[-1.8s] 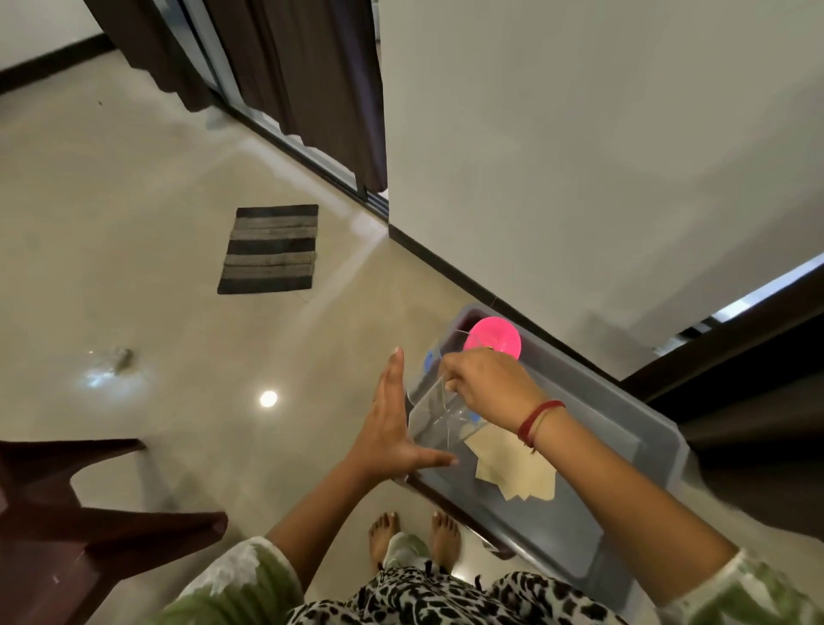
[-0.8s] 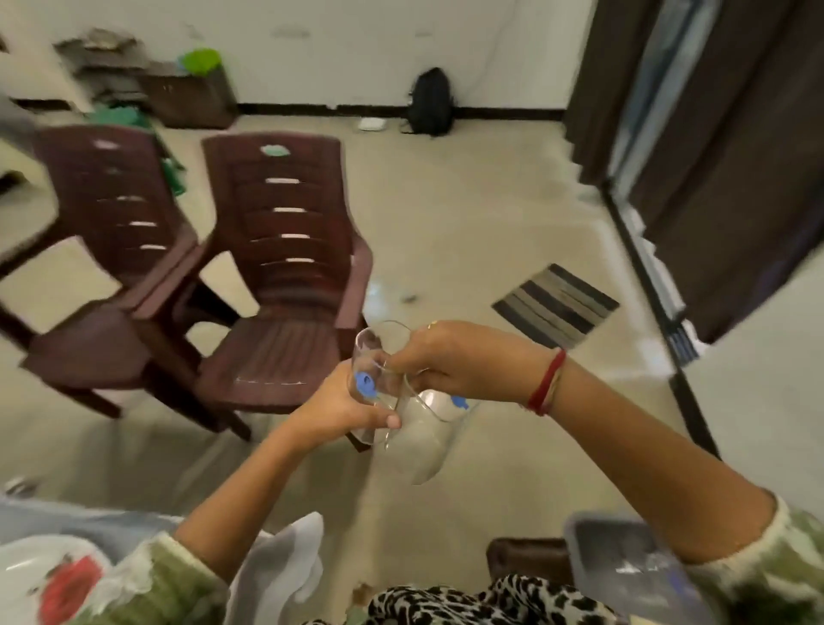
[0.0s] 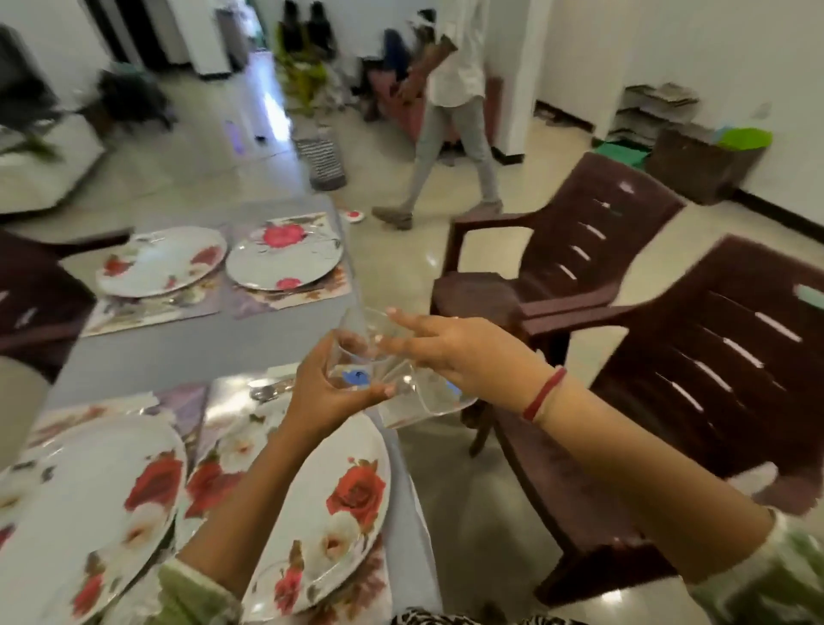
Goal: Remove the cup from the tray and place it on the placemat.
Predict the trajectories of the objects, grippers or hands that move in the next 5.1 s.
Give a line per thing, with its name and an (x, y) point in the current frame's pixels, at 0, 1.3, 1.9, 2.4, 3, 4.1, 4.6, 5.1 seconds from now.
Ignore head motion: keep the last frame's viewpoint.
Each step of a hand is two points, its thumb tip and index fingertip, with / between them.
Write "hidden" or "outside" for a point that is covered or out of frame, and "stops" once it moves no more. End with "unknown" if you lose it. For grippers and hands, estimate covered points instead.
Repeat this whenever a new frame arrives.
clear drinking glass: (429, 392) (235, 349) (221, 365) (210, 367) (202, 375) stops
clear drinking glass: (360, 348) (195, 421) (196, 401) (201, 404) (213, 367) (247, 203) (242, 212) (240, 202)
left hand: (396, 386)/(370, 351) (237, 399)/(179, 427) (228, 377)/(182, 409) (236, 382)/(202, 413) (243, 345)/(193, 376) (246, 221)/(211, 228) (237, 220)/(208, 224) (237, 219)/(210, 221)
right hand: (430, 371)/(376, 342) (225, 317)/(214, 330) (184, 348)/(189, 353) (224, 374)/(185, 370) (215, 320)/(189, 305) (235, 205)/(233, 191) (236, 214)/(228, 202) (240, 210)/(233, 189)

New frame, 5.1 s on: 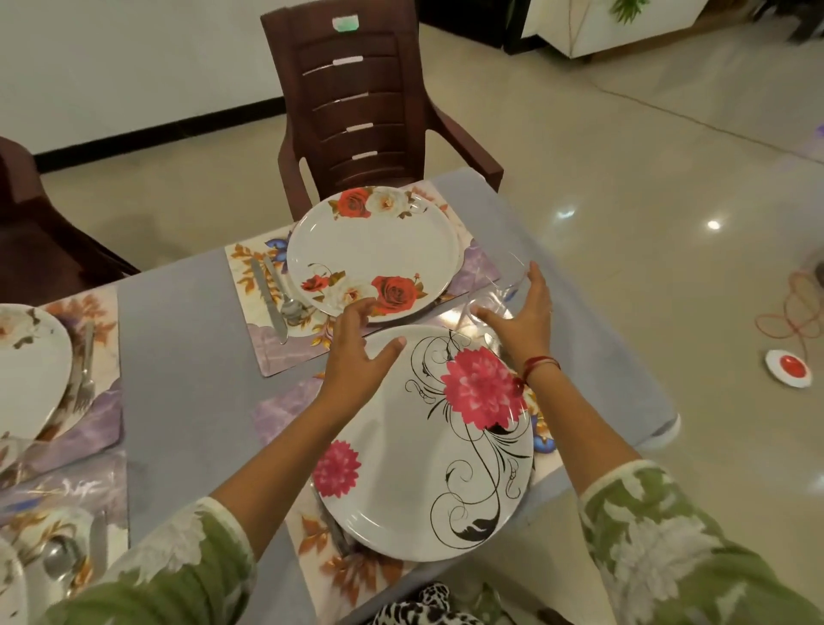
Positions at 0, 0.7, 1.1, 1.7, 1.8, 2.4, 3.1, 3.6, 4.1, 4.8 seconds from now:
left hand: (403, 335)/(374, 298) outside unknown
right hand: (473, 306)/(528, 264) outside unknown

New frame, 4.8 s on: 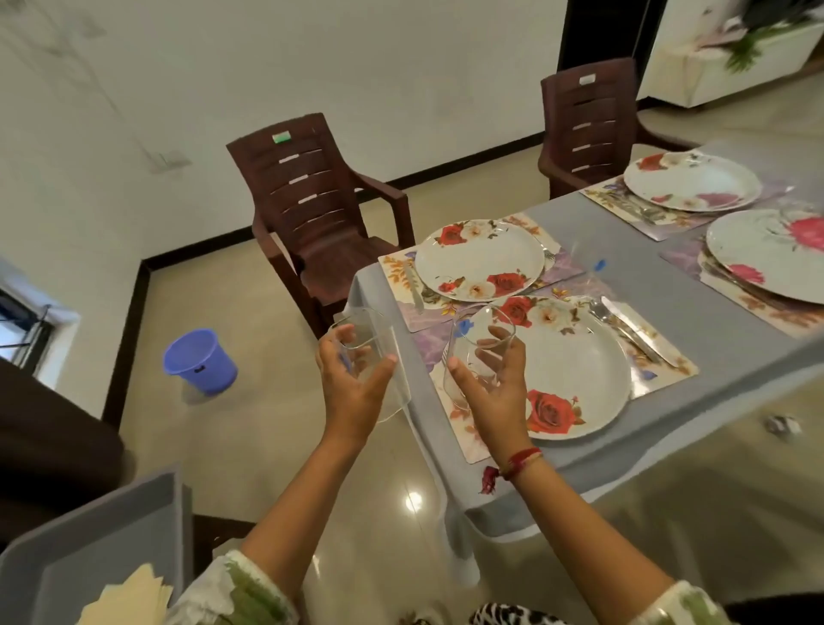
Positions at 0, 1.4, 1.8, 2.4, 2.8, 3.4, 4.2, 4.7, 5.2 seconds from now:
clear drinking glass: (478, 354) (439, 214) (447, 244) (425, 303) (433, 309) (438, 309) (450, 309) stops
clear drinking glass: (369, 362) (393, 176) (460, 180) (458, 210) (462, 212) (466, 209) (493, 164) (590, 154) (681, 178)
left hand: (398, 351)/(355, 324) (395, 173)/(390, 153) (449, 183)/(460, 160) (438, 211)/(465, 194) (444, 213)/(471, 198) (449, 211)/(478, 197) (485, 165)/(509, 149) (579, 133)/(601, 133) (640, 132)/(656, 126)
right hand: (452, 362)/(485, 329) (419, 200)/(444, 201) (433, 219)/(454, 229) (419, 269)/(421, 290) (425, 278)/(429, 296) (428, 276)/(438, 302) (483, 175)/(508, 169) (578, 149)/(598, 149) (666, 174)/(684, 183)

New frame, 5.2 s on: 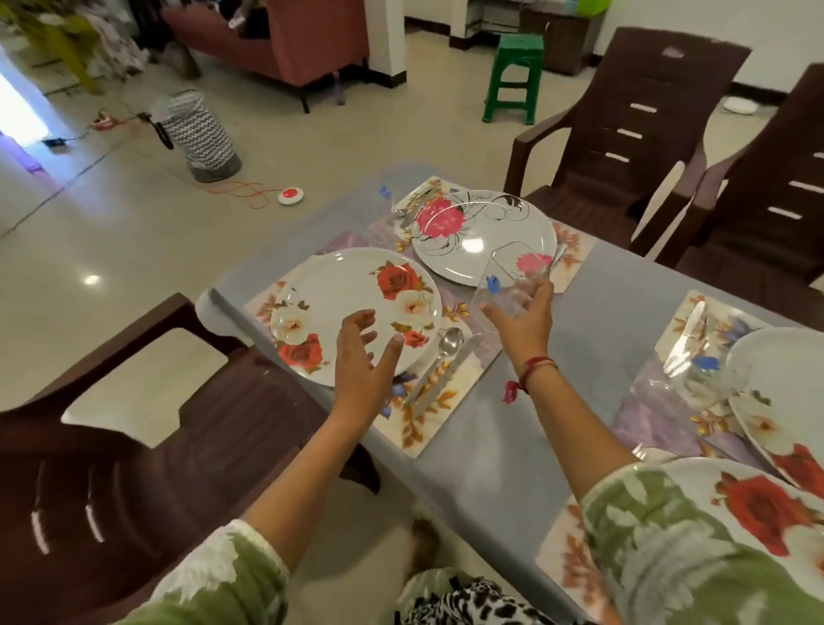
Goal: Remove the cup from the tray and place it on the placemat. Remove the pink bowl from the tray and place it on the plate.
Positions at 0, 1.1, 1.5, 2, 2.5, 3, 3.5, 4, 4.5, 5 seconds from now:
clear drinking glass: (507, 283) (473, 287) stops
left hand: (399, 335)/(373, 313) (382, 273)/(372, 255) (383, 282)/(376, 259) (521, 326)/(521, 297) outside unknown
right hand: (483, 303)/(520, 280) (449, 306)/(491, 271) (455, 304)/(510, 279) (580, 362)/(639, 350) outside unknown

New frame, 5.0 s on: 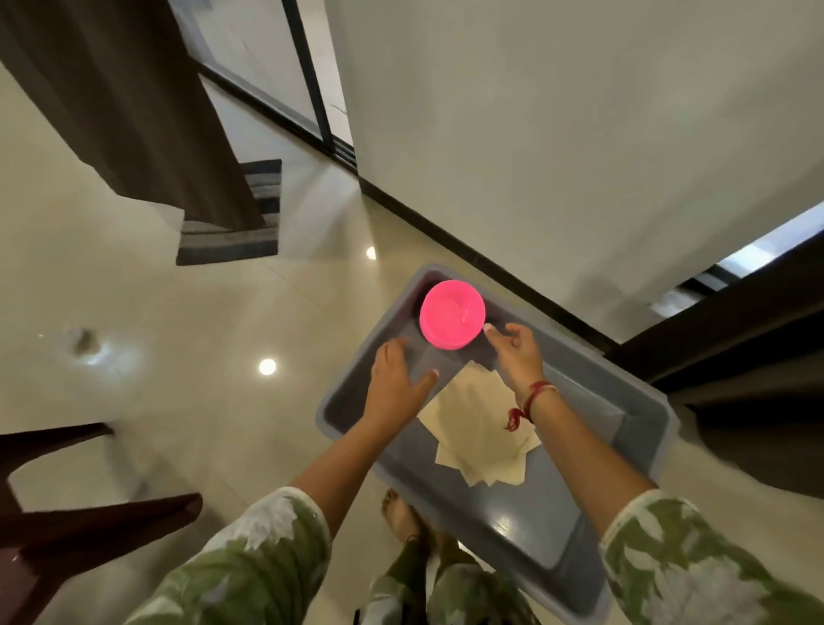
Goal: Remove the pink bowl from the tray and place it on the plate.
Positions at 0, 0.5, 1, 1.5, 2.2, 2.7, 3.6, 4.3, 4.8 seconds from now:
stack of pink bowls: (452, 314) (455, 314) (405, 327) outside outside hidden hidden hidden hidden
left hand: (438, 369)/(408, 339) (454, 304)/(432, 300) (400, 335)/(368, 295) outside unknown
right hand: (485, 324)/(501, 325) (458, 320)/(473, 311) (430, 314)/(438, 305) outside unknown

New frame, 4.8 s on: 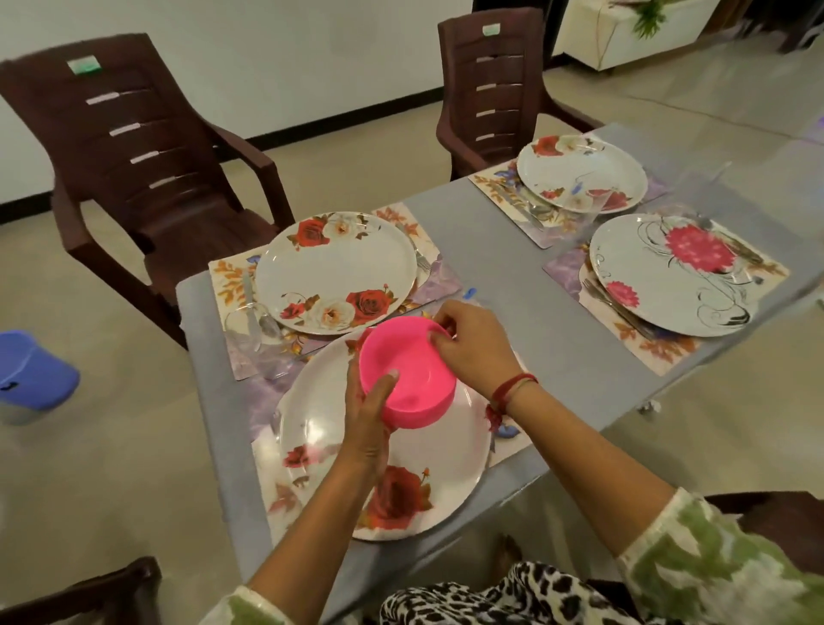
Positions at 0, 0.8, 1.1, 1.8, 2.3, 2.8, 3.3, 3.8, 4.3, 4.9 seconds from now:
stack of pink bowls: (408, 371) (618, 284) (622, 248) (685, 235) (773, 187) (777, 142) (818, 115) outside (822, 104) (763, 89)
pink plastic bowl: hidden (690, 243) (675, 233) (681, 221) stops
pink plastic bowl: hidden hidden hidden hidden hidden (724, 125) (765, 92) (778, 91) (710, 98) (599, 159)
left hand: (405, 370)/(379, 338) (624, 279)/(591, 259) (622, 242)/(598, 227) (690, 223)/(660, 211) (802, 160)/(743, 175) (807, 109)/(723, 134) outside/(763, 105) outside outside/(791, 109) (784, 70)/(750, 96)
right hand: (436, 325)/(434, 329) (709, 269)/(712, 250) (703, 246)/(699, 222) (690, 234)/(687, 220) (769, 164)/(768, 175) (739, 106)/(731, 125) (777, 79)/(768, 89) (791, 81)/(772, 92) (718, 95)/(707, 95) (608, 151)/(591, 158)

